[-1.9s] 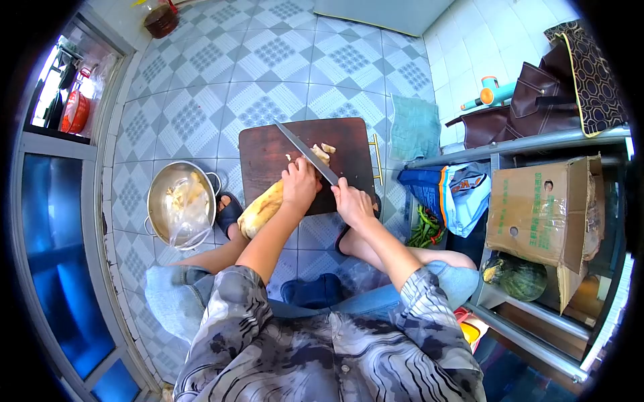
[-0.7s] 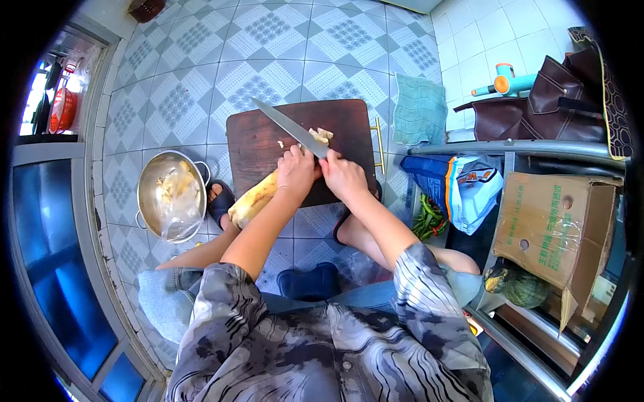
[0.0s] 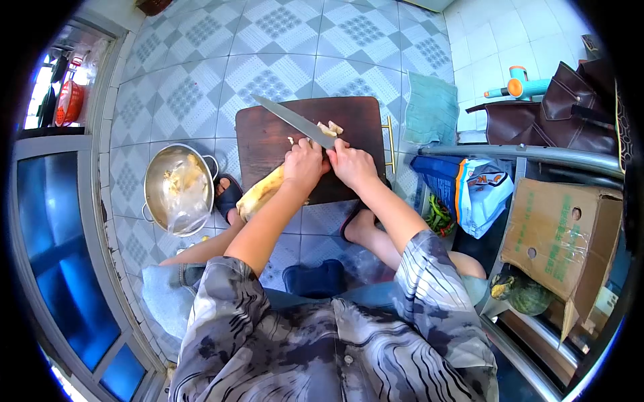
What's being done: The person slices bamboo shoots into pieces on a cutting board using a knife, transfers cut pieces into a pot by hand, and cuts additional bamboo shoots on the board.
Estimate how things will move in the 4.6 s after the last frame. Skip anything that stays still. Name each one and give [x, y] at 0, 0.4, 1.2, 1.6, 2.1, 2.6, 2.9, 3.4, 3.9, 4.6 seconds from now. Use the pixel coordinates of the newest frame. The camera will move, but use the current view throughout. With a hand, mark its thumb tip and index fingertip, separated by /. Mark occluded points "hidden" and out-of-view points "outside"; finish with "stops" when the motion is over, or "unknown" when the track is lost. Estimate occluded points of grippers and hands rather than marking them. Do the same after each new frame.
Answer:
long kitchen knife: [309, 130] [338, 150] [311, 132] [348, 158] [322, 139] [312, 130] [334, 147] [312, 129] [343, 160] [343, 160]
long yellow bamboo shoot: [270, 186] [271, 187] [269, 188] [272, 191] [270, 189] [269, 189] [269, 188] [269, 189] [264, 216] [303, 179]
left hand: [324, 163]/[312, 146] [326, 167]/[317, 145] [326, 168]/[314, 145] [328, 171]/[315, 143] [323, 166]/[311, 142] [323, 165]/[309, 141] [323, 166]/[310, 139] [324, 165]/[310, 142] [280, 192]/[266, 178] [298, 193]/[287, 132]
right hand: [331, 153]/[344, 148] [359, 178]/[373, 174] [332, 158]/[347, 154] [372, 187]/[380, 184] [347, 168]/[360, 165] [335, 158]/[348, 156] [360, 177]/[370, 176] [332, 156]/[342, 156] [363, 189]/[372, 191] [361, 187]/[368, 192]

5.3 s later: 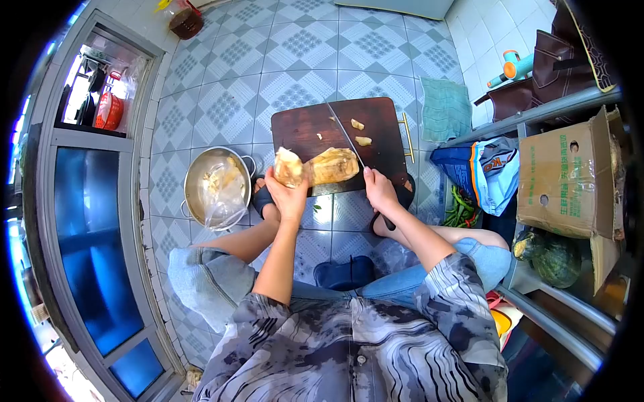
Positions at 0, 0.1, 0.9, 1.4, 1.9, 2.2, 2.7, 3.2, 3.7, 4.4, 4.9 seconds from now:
long kitchen knife: [353, 147] [356, 150] [354, 170] [362, 149] [377, 139] [364, 144] [356, 156] [351, 153] [355, 154] [343, 145] [340, 145]
long yellow bamboo shoot: [315, 169] [319, 170] [337, 132] [342, 143] [314, 133] [304, 174] [294, 169] [296, 173] [299, 174] [295, 173] [288, 168]
left hand: [305, 174]/[272, 167] [311, 178]/[279, 166] [337, 137]/[318, 127] [349, 165]/[331, 158] [313, 151]/[300, 144] [340, 178]/[335, 166] [347, 170]/[344, 158] [348, 173]/[344, 166] [347, 172]/[345, 164] [341, 168]/[338, 159] [334, 165]/[332, 156]
right hand: [366, 167]/[369, 179] [370, 168]/[368, 186] [365, 175]/[360, 195] [374, 162]/[363, 181] [385, 152]/[377, 169] [379, 160]/[378, 175] [372, 180]/[384, 183] [366, 177]/[379, 176] [371, 181]/[383, 180] [359, 168]/[373, 166] [352, 170]/[365, 170]

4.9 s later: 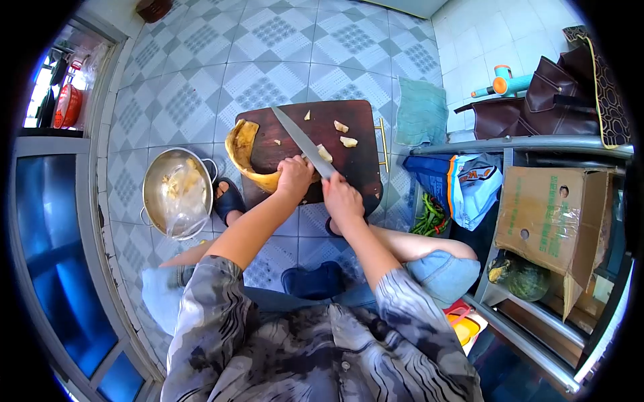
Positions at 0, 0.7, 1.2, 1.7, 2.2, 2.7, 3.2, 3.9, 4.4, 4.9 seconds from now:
long kitchen knife: [312, 153] [318, 155] [318, 155] [323, 154] [317, 145] [359, 158] [418, 155] [415, 157] [412, 153] [415, 141]
long yellow bamboo shoot: [254, 176] [252, 174] [250, 176] [248, 173] [254, 177] [252, 182] [297, 130] [292, 168] [282, 162] [261, 156]
left hand: [303, 173]/[302, 162] [302, 171]/[302, 157] [301, 171]/[304, 156] [301, 168]/[308, 146] [300, 167]/[307, 146] [289, 170]/[286, 144] [301, 146]/[296, 87] [295, 194]/[250, 170] [303, 196]/[300, 180] [348, 173]/[327, 140]
right hand: [324, 181]/[338, 181] [330, 187]/[342, 187] [330, 186]/[345, 186] [334, 184]/[347, 184] [331, 175]/[342, 176] [367, 188]/[366, 195] [424, 176]/[419, 190] [423, 166]/[406, 181] [419, 166]/[404, 181] [418, 165]/[402, 180]

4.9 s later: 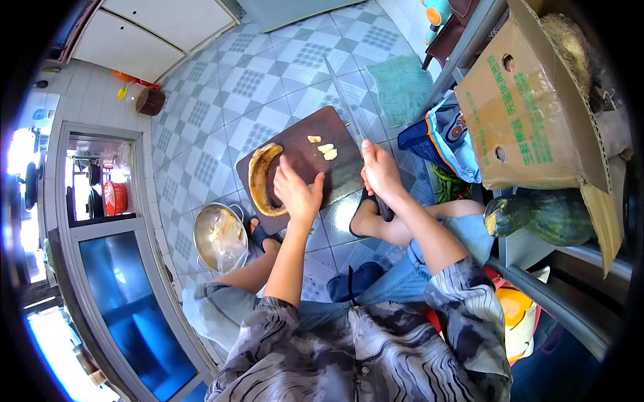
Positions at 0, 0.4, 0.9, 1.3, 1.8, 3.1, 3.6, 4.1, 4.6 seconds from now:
long kitchen knife: [353, 121] [357, 119] [358, 126] [348, 133] [327, 145] [292, 135] [300, 103] [307, 122] [335, 134]
long yellow bamboo shoot: [258, 184] [258, 184] [258, 184] [258, 184] [258, 184] [258, 184] [262, 185] [263, 188] [295, 177]
handful of cut bamboo pieces: [324, 148] [330, 151] [337, 157] [227, 210] hidden hidden hidden hidden hidden
left hand: [319, 176]/[282, 158] [336, 155]/[321, 140] [338, 161]/[330, 156] [221, 197]/[223, 198] [233, 252]/[235, 255] [208, 178]/[209, 165] [266, 221]/[262, 202] [288, 208]/[288, 200] [307, 184]/[306, 178]
right hand: [365, 141]/[363, 162] [365, 138]/[366, 154] [366, 138]/[364, 158] [360, 144]/[358, 163] [343, 155]/[340, 176] [310, 144]/[316, 166] [315, 109]/[334, 126] [323, 134]/[336, 147] [342, 147]/[346, 159]

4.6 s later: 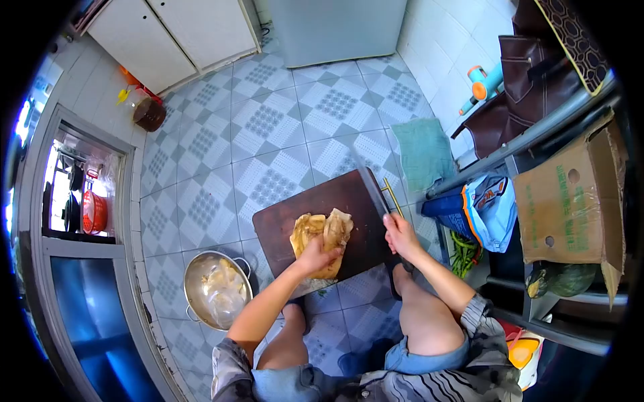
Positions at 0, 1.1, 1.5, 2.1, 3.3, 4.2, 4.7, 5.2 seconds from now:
long kitchen knife: [378, 201] [381, 213] [393, 215] [369, 211] [353, 205] [347, 201] [354, 203] [359, 204]
long yellow bamboo shoot: [321, 239] [340, 254] [372, 243] [333, 224] [316, 236] stops
left hand: [341, 250]/[337, 242] [342, 256]/[344, 255] [362, 254]/[363, 246] [335, 240]/[326, 226] [327, 237]/[331, 213] [349, 223]/[345, 202] stops
right hand: [386, 216]/[386, 228] [389, 231]/[391, 235] [396, 229]/[398, 231] [384, 235]/[391, 237] [376, 232]/[384, 228] [371, 225]/[379, 216] [377, 228]/[385, 224] [381, 229]/[390, 223]

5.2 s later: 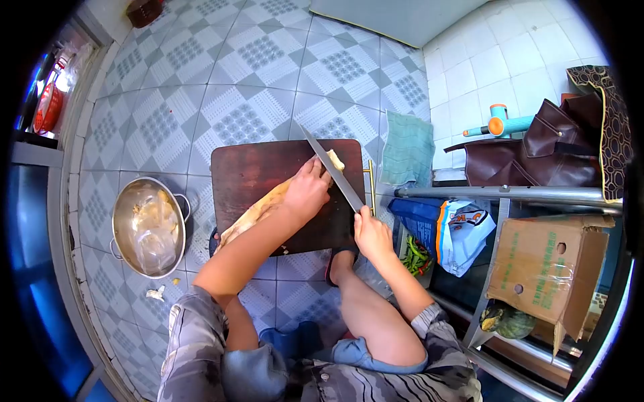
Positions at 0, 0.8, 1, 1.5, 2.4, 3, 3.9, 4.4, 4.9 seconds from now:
long kitchen knife: [338, 178] [332, 165] [335, 167] [330, 161] [339, 165] [333, 152] [328, 165] [329, 165] [325, 155]
right hand: [354, 213]/[363, 210] [350, 201]/[360, 200] [351, 202]/[361, 200] [346, 191]/[357, 190] [357, 202]/[365, 202] [348, 189]/[357, 190] [344, 199]/[356, 200] [345, 196]/[354, 197] [339, 186]/[353, 185]

